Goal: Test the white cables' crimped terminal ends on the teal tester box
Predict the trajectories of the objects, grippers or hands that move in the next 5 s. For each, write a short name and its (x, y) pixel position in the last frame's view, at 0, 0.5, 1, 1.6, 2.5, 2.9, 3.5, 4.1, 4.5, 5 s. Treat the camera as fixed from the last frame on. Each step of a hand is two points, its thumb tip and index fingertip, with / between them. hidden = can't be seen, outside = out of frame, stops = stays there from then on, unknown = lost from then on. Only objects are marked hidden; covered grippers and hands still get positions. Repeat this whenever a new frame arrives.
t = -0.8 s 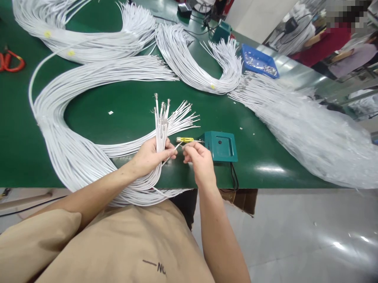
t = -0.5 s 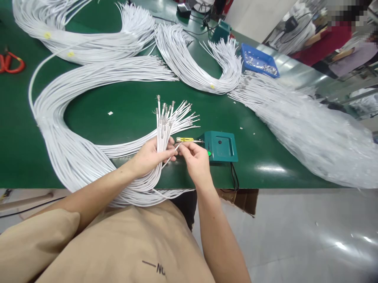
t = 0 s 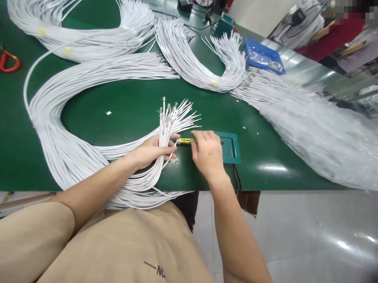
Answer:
bunch of white cables with crimped ends: (163, 144) (165, 140) (166, 140) (160, 140) (154, 147) (155, 150) (163, 156) (167, 149) (164, 148) (163, 149)
single white cable: (170, 157) (169, 154) (169, 155) (166, 158) (168, 173) (171, 176) (174, 181) (174, 173) (172, 170) (169, 170)
left hand: (179, 148)/(180, 137) (180, 144)/(178, 138) (179, 146)/(178, 136) (176, 147)/(175, 138) (173, 154)/(166, 145) (172, 154)/(162, 148) (178, 165)/(170, 155) (181, 161)/(174, 153) (181, 157)/(175, 148) (178, 158)/(174, 154)
right hand: (192, 140)/(190, 137) (196, 143)/(191, 142) (195, 141)/(190, 141) (162, 167)/(159, 168) unknown

